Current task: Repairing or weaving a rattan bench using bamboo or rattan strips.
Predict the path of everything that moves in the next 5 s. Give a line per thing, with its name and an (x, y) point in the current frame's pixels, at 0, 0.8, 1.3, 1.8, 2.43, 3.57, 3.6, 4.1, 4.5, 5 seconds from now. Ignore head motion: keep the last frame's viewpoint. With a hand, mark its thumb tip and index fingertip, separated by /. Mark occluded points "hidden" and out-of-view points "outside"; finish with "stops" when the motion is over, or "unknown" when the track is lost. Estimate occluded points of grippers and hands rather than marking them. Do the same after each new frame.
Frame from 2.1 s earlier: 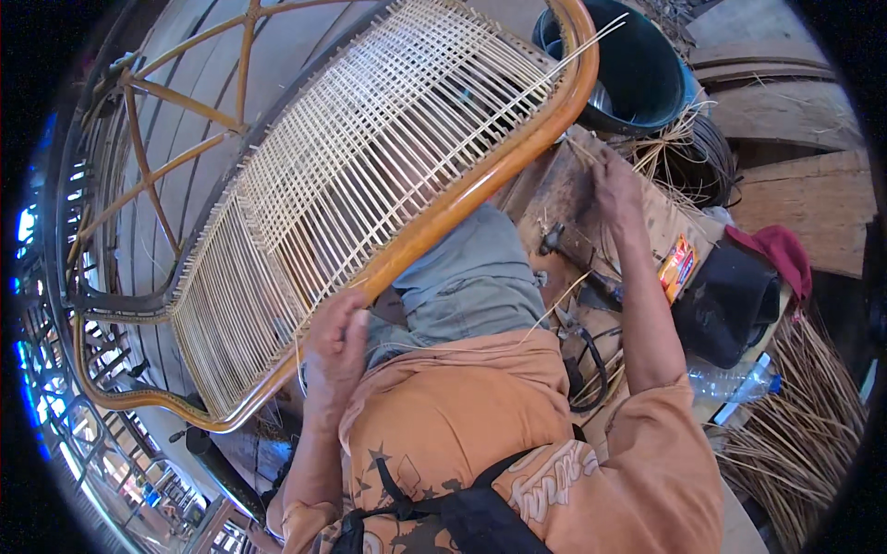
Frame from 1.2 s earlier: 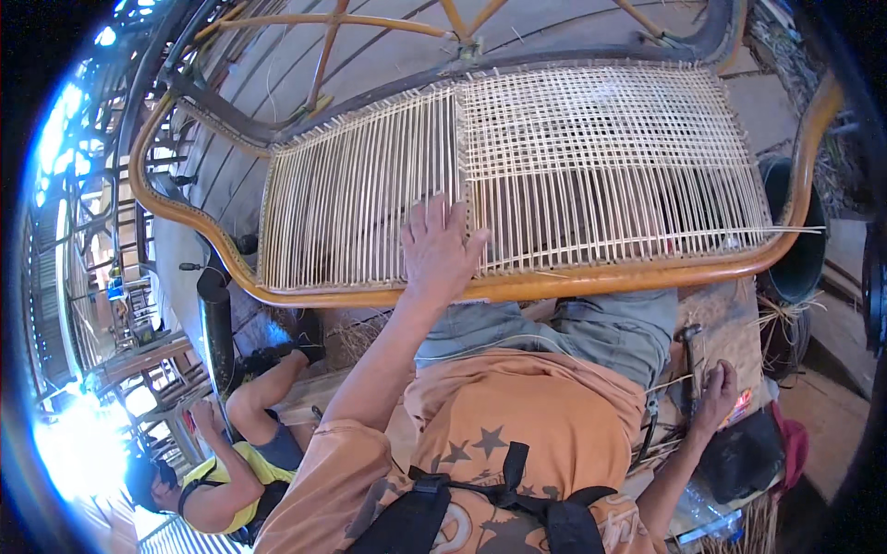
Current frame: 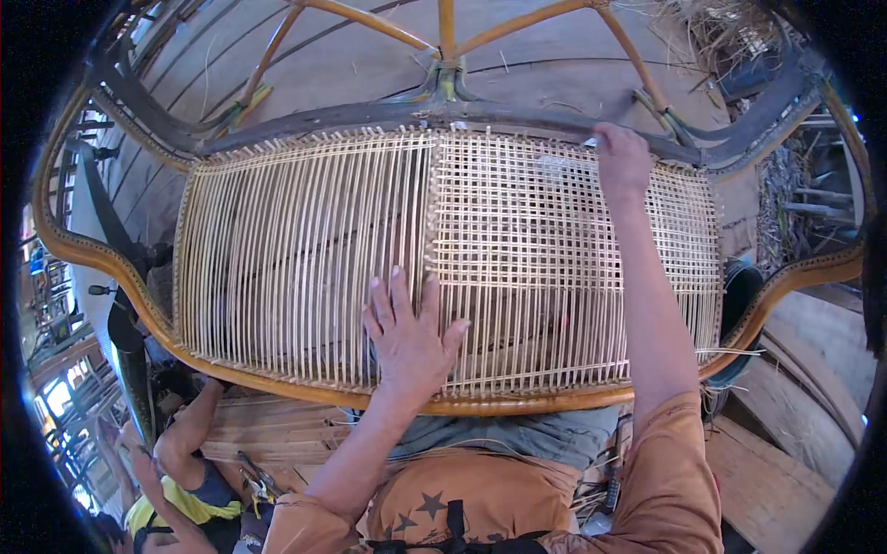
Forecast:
left hand: (460, 323)/(429, 279) (459, 328)/(409, 284) (476, 363)/(460, 321) (471, 357)/(462, 320) (470, 358)/(464, 330) (465, 361)/(462, 331) stops
right hand: (596, 136)/(595, 131) (603, 150)/(602, 142) (593, 147)/(589, 136) (607, 126)/(608, 128) (673, 165)/(673, 156) (652, 163)/(652, 162) (653, 163)/(653, 162) (695, 164)/(691, 163) (693, 171)/(692, 169) (720, 176)/(718, 168)

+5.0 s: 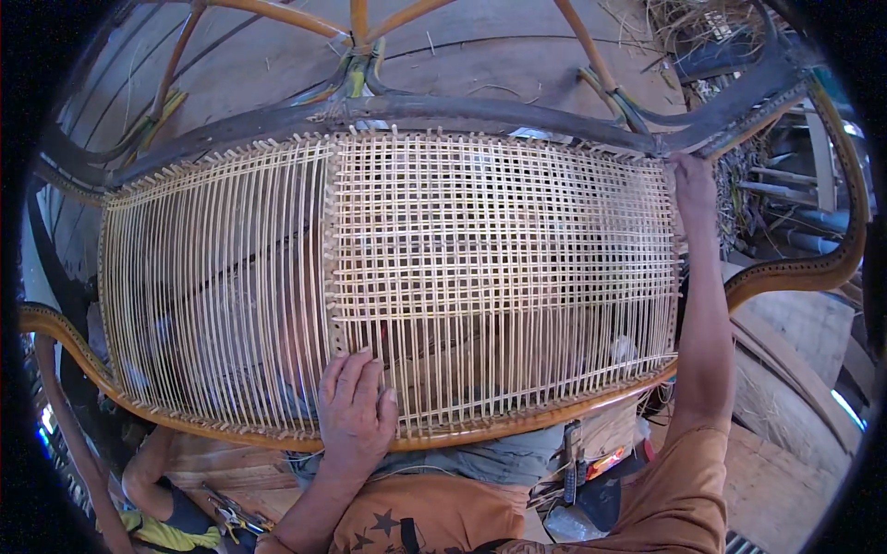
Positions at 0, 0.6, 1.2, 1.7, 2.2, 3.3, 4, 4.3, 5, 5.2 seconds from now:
left hand: (385, 396)/(376, 364) (385, 396)/(376, 365) (384, 395)/(375, 364) (385, 395)/(375, 364) (385, 396)/(375, 362) (387, 399)/(375, 366) (268, 204)/(268, 201) (277, 144)/(276, 135) (248, 125)/(246, 118) (255, 119)/(252, 112)
right hand: (678, 165)/(675, 156) (645, 177)/(650, 176) (655, 173)/(652, 175) (654, 160)/(652, 151) (639, 154)/(639, 152) (642, 152)/(641, 145) (681, 269)/(685, 255) (678, 357)/(684, 346) (642, 433)/(644, 427) (587, 471)/(586, 469)

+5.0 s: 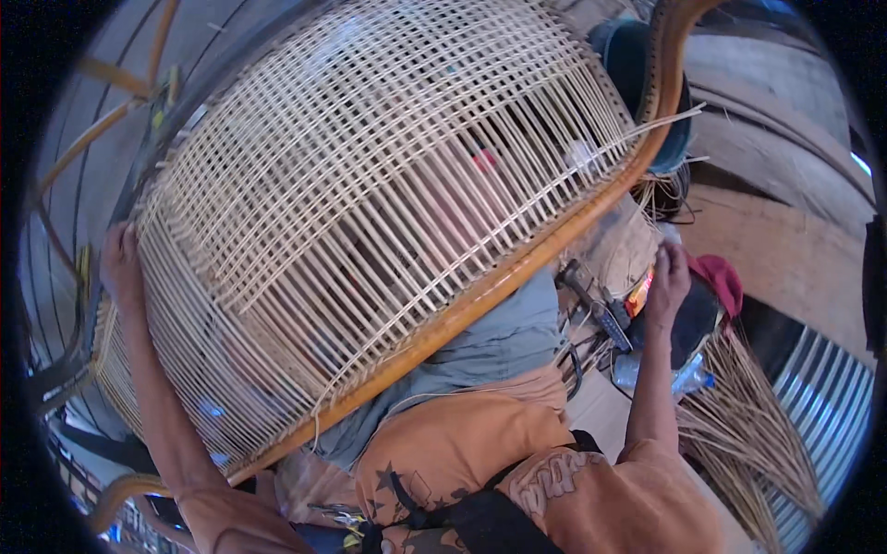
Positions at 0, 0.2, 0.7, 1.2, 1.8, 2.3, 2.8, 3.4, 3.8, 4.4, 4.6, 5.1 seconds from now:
metal snips with black loop handles: (572, 363) (572, 363) (584, 367) (595, 371) (609, 178) (513, 45) (514, 37) (508, 34) (538, 40) (572, 309) (561, 322) (551, 312)
small rattan peg: hidden hidden hidden hidden hidden hidden outside outside outside (214, 306) (238, 313) (245, 310)
left hand: (128, 229)/(125, 224) (130, 220)/(127, 216) (127, 224)/(125, 218) (161, 164)/(159, 156) outside outside outside outside outside (213, 307)/(211, 298) (234, 315)/(229, 306) (242, 312)/(235, 305)
right hand: (659, 250)/(659, 242) (625, 312)/(624, 309) (560, 360)/(571, 345) (584, 387)/(575, 361) (619, 138)/(590, 150) outside/(471, 18) outside/(470, 13) outside/(460, 8) outside/(511, 28) (564, 307)/(551, 288) (546, 328)/(533, 304) (537, 309)/(526, 295)

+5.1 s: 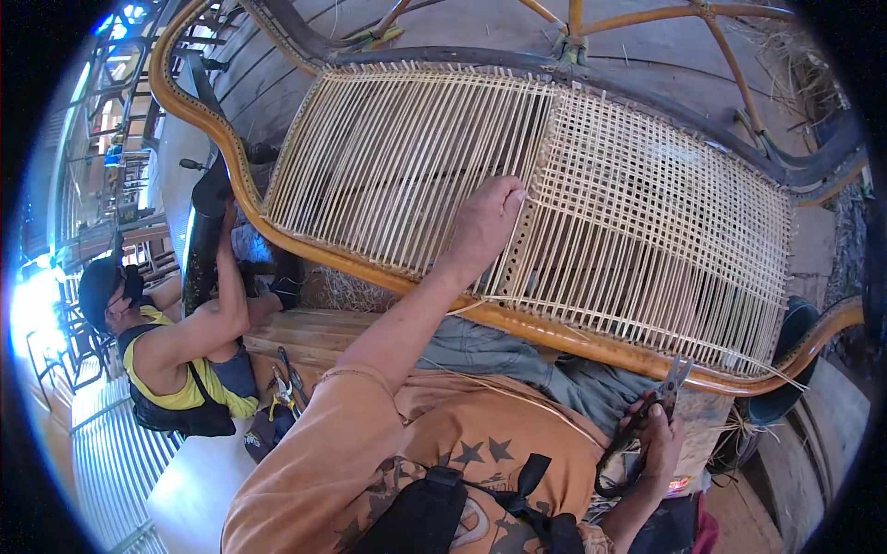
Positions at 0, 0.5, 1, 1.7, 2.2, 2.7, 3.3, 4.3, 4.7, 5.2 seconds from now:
metal snips with black loop handles: (647, 422) (647, 421) (647, 416) (635, 451) (619, 258) (594, 209) (572, 232) (593, 451) (590, 491) hidden
left hand: (522, 195)/(517, 186) (529, 205)/(526, 199) (525, 196)/(523, 190) (533, 200)/(526, 196) (544, 205)/(528, 182) (542, 202)/(524, 187) (502, 252)/(493, 232) (511, 262)/(516, 246) (495, 249)/(498, 238) (513, 214)/(496, 182)
right hand: (657, 403)/(649, 395) (658, 403)/(649, 395) (660, 403)/(648, 394) (613, 466)/(633, 426) (603, 286)/(637, 245) (583, 244)/(613, 204) (574, 260)/(601, 217) (581, 483)/(606, 481) (634, 479)/(639, 475) (649, 473)/(657, 473)

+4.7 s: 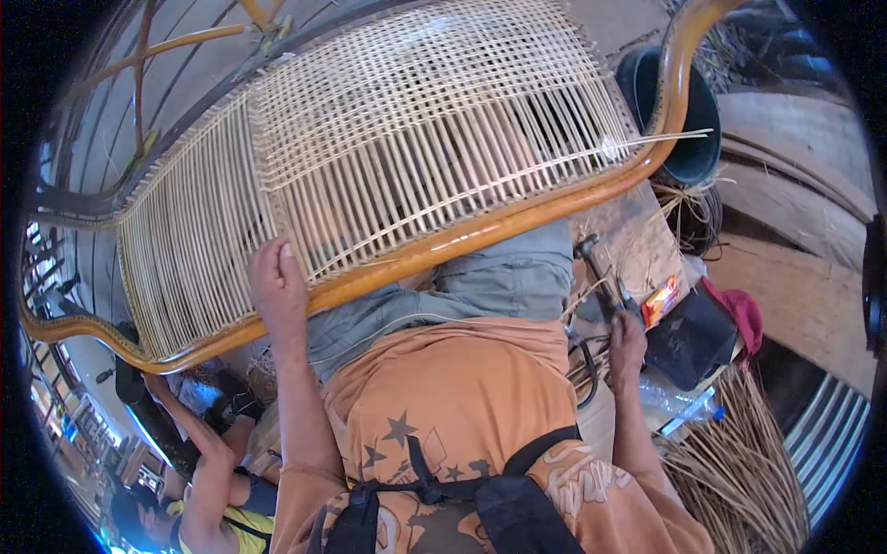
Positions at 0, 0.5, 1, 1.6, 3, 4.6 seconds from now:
small knife with dark handle: (611, 310) (628, 319) (655, 249) (263, 222) (270, 140) (301, 110)
left hand: (285, 253)/(283, 242) (283, 213)/(254, 202) (283, 210)/(257, 193) (290, 209)/(265, 195) (231, 171)/(239, 173) (250, 214)/(253, 214)
right hand: (615, 322)/(617, 314) (629, 303)/(637, 297) (659, 229)/(646, 219) (295, 206)/(305, 223) (283, 148)/(310, 139) (316, 123)/(338, 111)

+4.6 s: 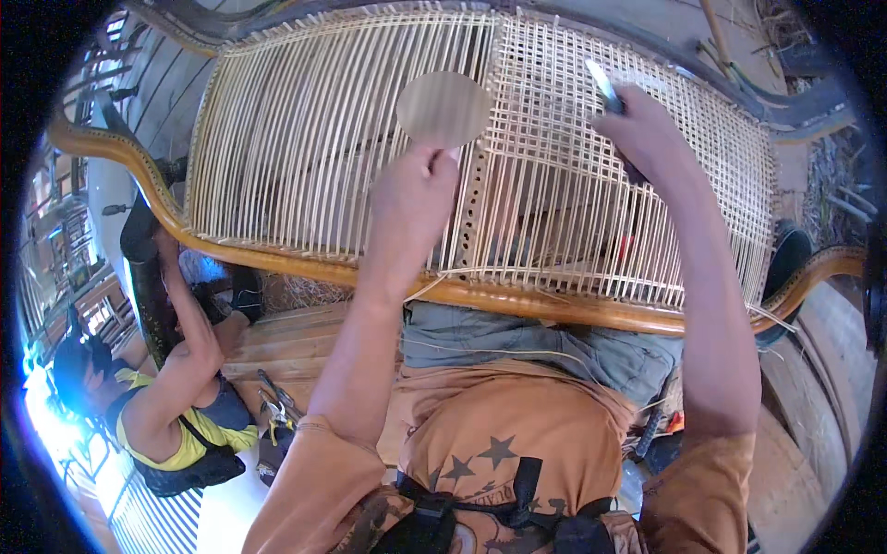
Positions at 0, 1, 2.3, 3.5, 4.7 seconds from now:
small knife with dark handle: (615, 111) (584, 208) (584, 199) (729, 281) (702, 230)
left hand: (455, 151)/(447, 148) (544, 229)/(537, 201) (541, 322)/(533, 306) (516, 308)/(510, 305) (579, 236)/(579, 222)
right hand: (588, 118)/(606, 122) (580, 215)/(586, 217) (602, 226)/(601, 219) (736, 281)/(732, 281) (709, 236)/(701, 225)

